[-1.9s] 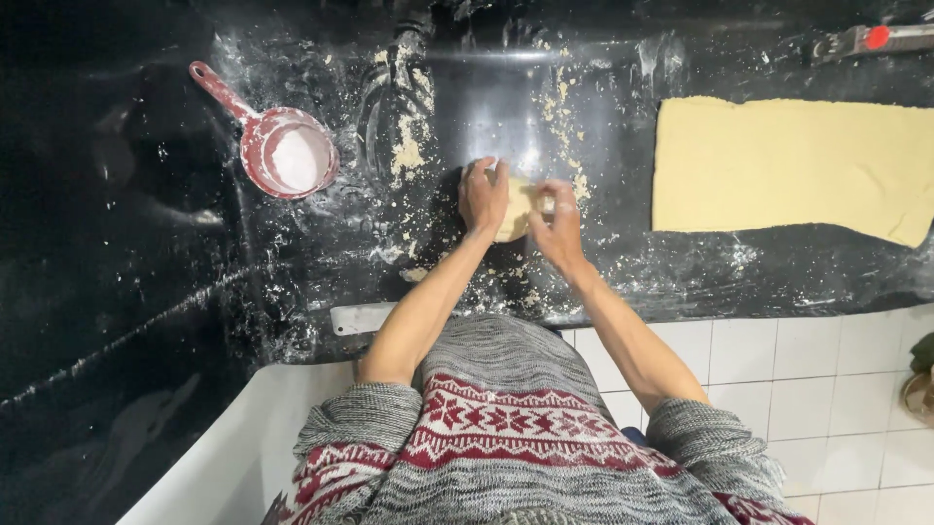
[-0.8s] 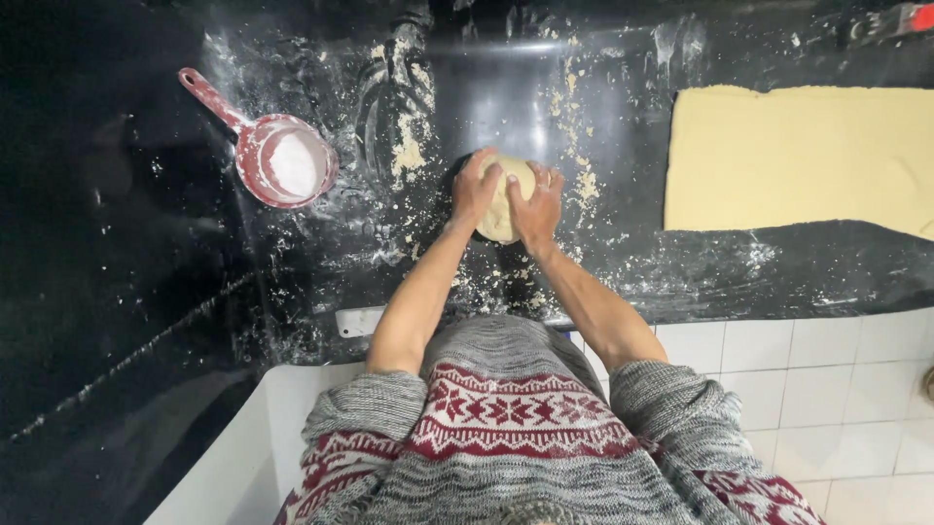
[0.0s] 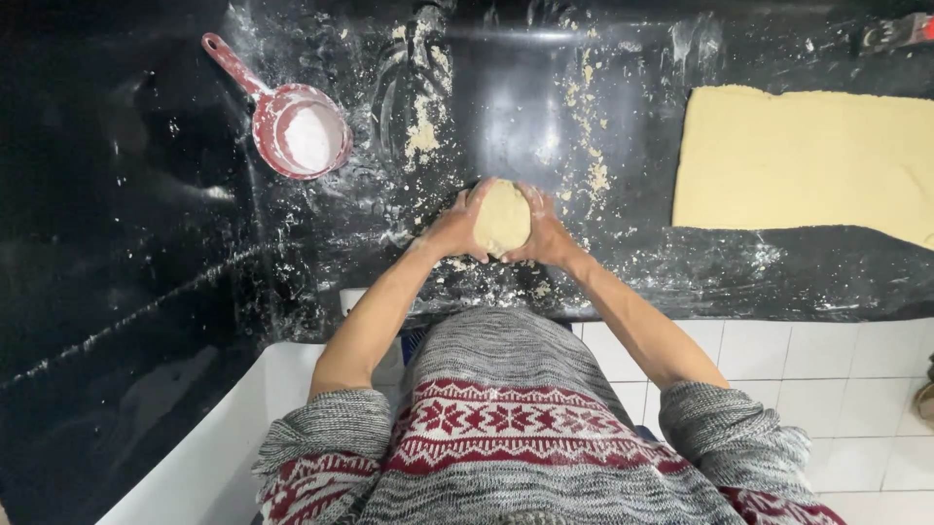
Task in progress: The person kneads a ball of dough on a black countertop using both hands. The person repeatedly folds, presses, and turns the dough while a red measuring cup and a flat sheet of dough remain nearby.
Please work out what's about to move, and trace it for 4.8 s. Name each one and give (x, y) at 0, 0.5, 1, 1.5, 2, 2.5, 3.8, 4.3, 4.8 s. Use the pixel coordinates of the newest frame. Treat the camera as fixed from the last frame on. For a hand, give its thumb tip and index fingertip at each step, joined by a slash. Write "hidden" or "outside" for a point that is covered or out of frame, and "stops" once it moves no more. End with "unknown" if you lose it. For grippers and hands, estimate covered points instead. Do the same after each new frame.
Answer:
ball of pale yellow dough: (502, 217) (499, 198) (505, 202) (512, 192) (515, 168) (509, 182) (515, 183) (509, 200) (510, 202)
left hand: (481, 267)/(490, 180) (482, 236)/(487, 157) (494, 235)/(494, 162) (537, 202)/(527, 171) (522, 154)/(527, 122) (523, 192)/(521, 146) (500, 189)/(514, 146) (505, 232)/(509, 163) (501, 237)/(499, 170)
right hand: (505, 262)/(518, 183) (503, 225)/(513, 159) (517, 230)/(522, 164) (536, 148)/(534, 136) (524, 116)/(521, 114) (515, 149)/(512, 138) (510, 192)/(519, 132) (509, 217)/(518, 165) (524, 242)/(510, 180)

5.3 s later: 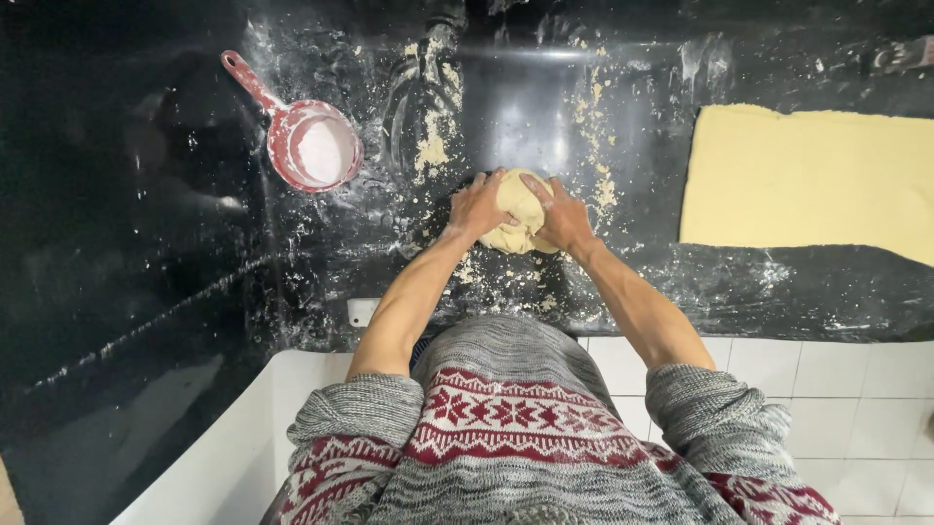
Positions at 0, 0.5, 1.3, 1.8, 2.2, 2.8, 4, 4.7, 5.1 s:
ball of pale yellow dough: (517, 210) (551, 191) (534, 195) (538, 202) (534, 239) (508, 209) (474, 261) (477, 227) (471, 221)
left hand: (510, 223)/(503, 173) (538, 225)/(538, 160) (518, 237)/(530, 168) (521, 232)/(527, 170) (501, 271)/(509, 219) (495, 263)/(495, 191) (472, 224)/(474, 222) (476, 178)/(476, 175) (468, 162)/(466, 149)
right hand: (531, 234)/(520, 176) (562, 233)/(560, 181) (539, 231)/(547, 167) (537, 225)/(556, 183) (545, 275)/(548, 228) (502, 248)/(513, 174) (471, 229)/(463, 222) (485, 174)/(483, 178) (490, 176)/(486, 172)

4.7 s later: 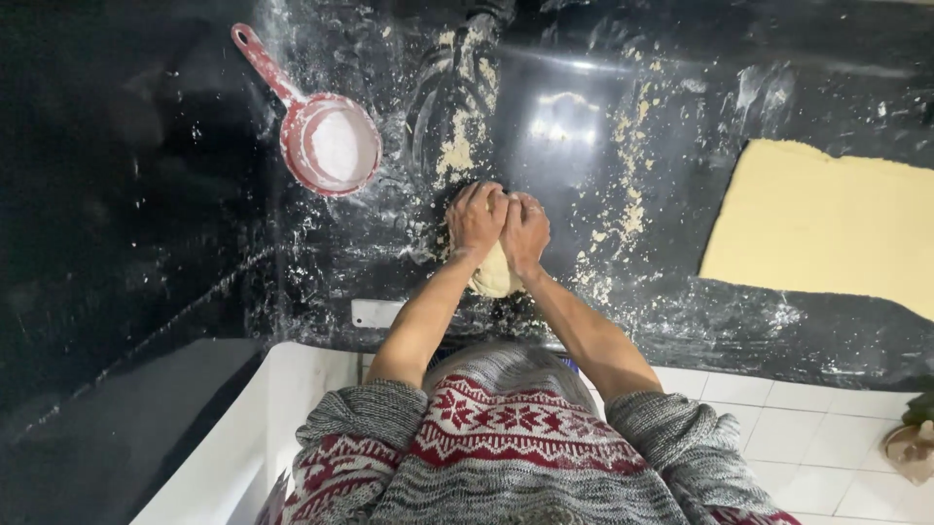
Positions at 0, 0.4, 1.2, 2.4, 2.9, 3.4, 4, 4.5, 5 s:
ball of pale yellow dough: (495, 248) (490, 245) (485, 221) (469, 161) (532, 254) (530, 231) (525, 240) (526, 246) (528, 222)
left hand: (500, 195)/(499, 191) (495, 181)/(493, 164) (474, 268)/(466, 211) (440, 129)/(429, 129) (528, 229)/(514, 199) (506, 270)/(512, 198) (499, 262)/(511, 201) (509, 281)/(515, 228) (510, 250)/(516, 194)
right hand: (511, 196)/(507, 195) (518, 203)/(513, 194) (484, 274)/(501, 204) (443, 114)/(447, 106) (549, 218)/(551, 207) (529, 283)/(534, 211) (511, 280)/(543, 218) (531, 292)/(525, 236) (527, 261)/(533, 202)

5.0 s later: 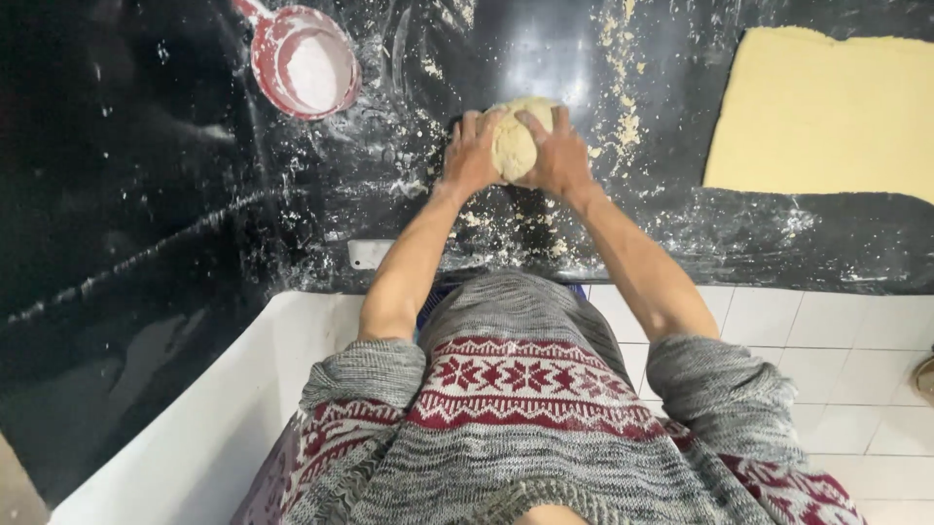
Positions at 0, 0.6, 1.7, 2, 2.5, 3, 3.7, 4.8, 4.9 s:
ball of pale yellow dough: (517, 141) (524, 164) (524, 140) (525, 164) (520, 128) (522, 135) (542, 173) (511, 116) (514, 112)
left hand: (502, 179)/(502, 113) (503, 205)/(513, 125) (512, 183)/(508, 107) (520, 210)/(512, 123) (512, 153)/(500, 95) (506, 146)/(503, 98) (512, 143)/(516, 139) (492, 57)/(494, 57) (496, 50)/(495, 51)
right hand: (519, 182)/(518, 115) (520, 175)/(544, 124) (530, 173)/(533, 116) (535, 206)/(532, 133) (527, 149)/(521, 82) (535, 148)/(531, 91) (554, 189)/(558, 158) (511, 75)/(516, 72) (519, 65)/(519, 61)

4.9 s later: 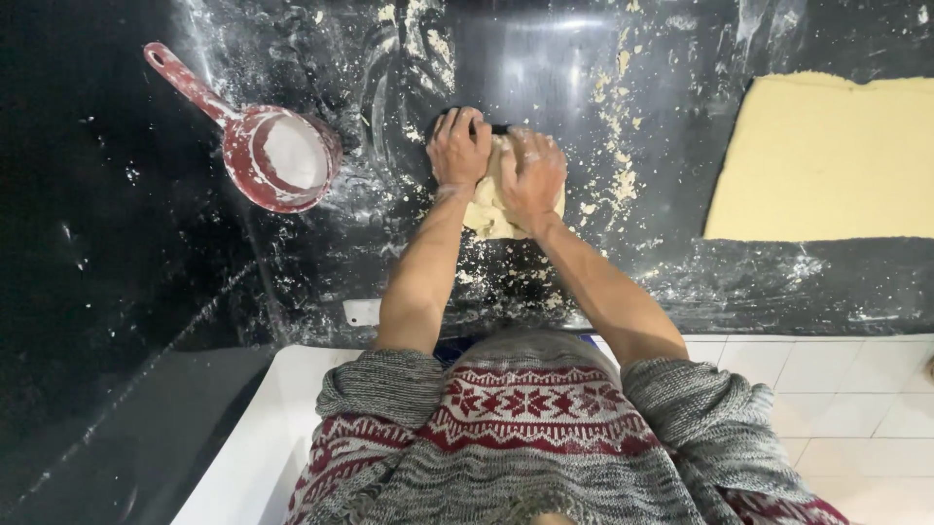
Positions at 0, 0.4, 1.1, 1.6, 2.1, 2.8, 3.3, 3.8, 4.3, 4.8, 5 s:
ball of pale yellow dough: (502, 187) (504, 177) (517, 261) (532, 245) (532, 196) (535, 254) (535, 244) (534, 201) (539, 229) (541, 281) (536, 283)
left hand: (480, 120)/(479, 121) (494, 104)/(489, 108) (546, 222)/(530, 228) (534, 233)/(536, 221) (526, 139)/(523, 144) (527, 284)/(535, 213) (535, 266)/(534, 217) (533, 210)/(525, 162) (526, 236)/(531, 201) (522, 315)/(528, 246) (520, 310)/(528, 253)
right hand: (504, 144)/(506, 132) (519, 96)/(512, 95) (560, 230)/(557, 244) (560, 232)/(551, 225) (555, 149)/(549, 153) (553, 250)/(553, 234) (559, 273)/(549, 223) (555, 222)/(546, 163) (554, 236)/(569, 206) (551, 314)/(566, 270) (545, 326)/(536, 263)

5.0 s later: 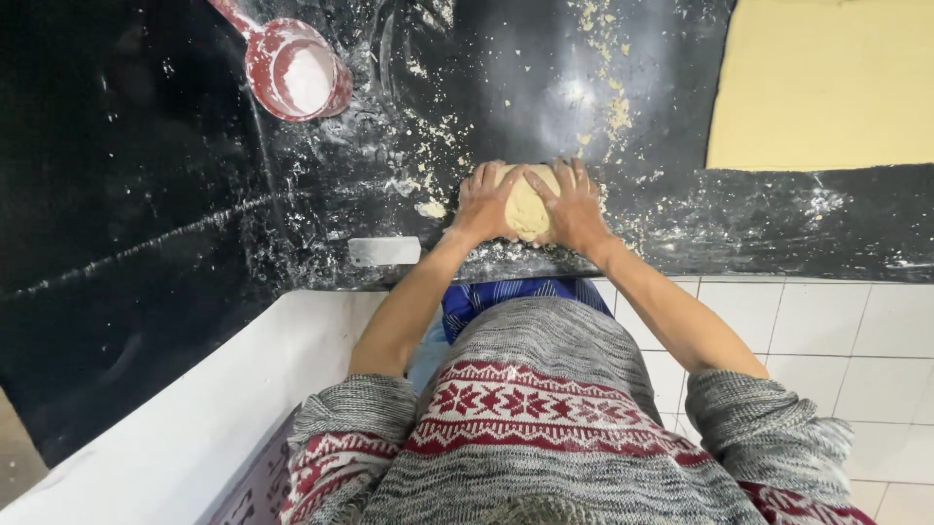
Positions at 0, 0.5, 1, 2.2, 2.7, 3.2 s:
ball of pale yellow dough: (528, 201) (524, 194) (544, 174) (534, 107) (531, 153) (534, 139)
left hand: (514, 237)/(521, 172) (508, 221)/(516, 174) (530, 210)/(516, 153) (517, 144)/(513, 81) (513, 180)/(513, 108) (521, 194)/(530, 121)
right hand: (538, 245)/(526, 173) (544, 213)/(531, 176) (549, 197)/(560, 149) (537, 138)/(543, 65) (538, 181)/(542, 116) (543, 195)/(534, 129)

